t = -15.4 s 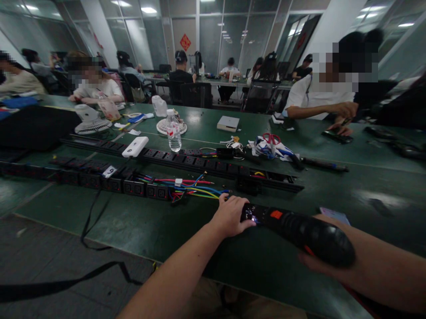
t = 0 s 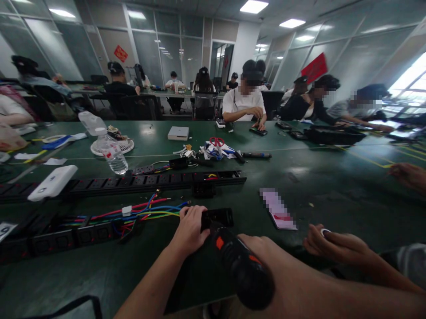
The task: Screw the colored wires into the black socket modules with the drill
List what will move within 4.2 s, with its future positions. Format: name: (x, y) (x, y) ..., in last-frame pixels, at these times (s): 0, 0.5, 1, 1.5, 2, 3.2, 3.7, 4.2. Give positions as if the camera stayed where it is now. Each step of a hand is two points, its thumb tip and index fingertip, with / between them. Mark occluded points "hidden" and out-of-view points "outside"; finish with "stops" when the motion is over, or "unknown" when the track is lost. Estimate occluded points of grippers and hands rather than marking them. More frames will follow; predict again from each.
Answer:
black and orange cordless drill: (241, 264) (241, 270) (239, 270) (238, 268) (237, 267) (235, 261) (222, 255) (221, 254)
black socket module: (215, 218) (215, 218) (215, 218) (215, 218) (215, 218) (212, 215) (203, 212) (203, 212)
left hand: (204, 227)/(208, 212) (204, 227)/(208, 211) (206, 227)/(208, 211) (206, 228)/(208, 211) (206, 227)/(207, 211) (204, 225)/(204, 209) (195, 222)/(195, 207) (195, 222)/(195, 206)
right hand: (240, 296)/(234, 279) (243, 316)/(237, 273) (242, 302)/(236, 277) (249, 295)/(237, 278) (245, 295)/(235, 272) (243, 284)/(233, 263) (231, 277)/(219, 260) (225, 278)/(214, 256)

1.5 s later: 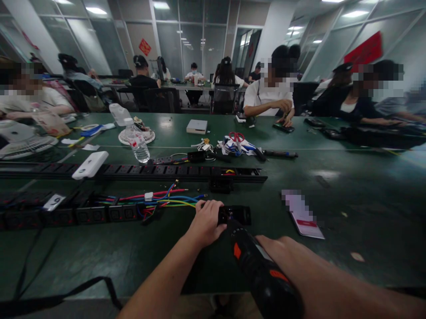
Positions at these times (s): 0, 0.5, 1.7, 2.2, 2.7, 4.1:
black and orange cordless drill: (260, 269) (259, 268) (257, 262) (243, 253) stops
black socket module: (232, 214) (232, 214) (230, 211) (220, 207) stops
left hand: (223, 223)/(225, 207) (223, 222)/(224, 206) (220, 220)/(222, 204) (211, 216)/(213, 201) stops
right hand: (272, 298)/(259, 279) (268, 297)/(256, 272) (265, 286)/(254, 262) (252, 276)/(239, 257) (246, 276)/(234, 252) (257, 272)/(239, 251)

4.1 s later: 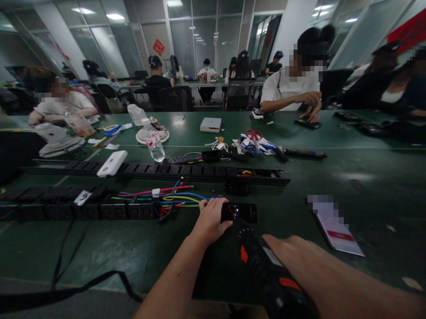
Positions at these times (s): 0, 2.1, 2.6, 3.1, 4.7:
left hand: (227, 220)/(229, 204) (227, 220)/(229, 204) (228, 220)/(229, 204) (229, 220)/(229, 204) (216, 209)/(223, 203)

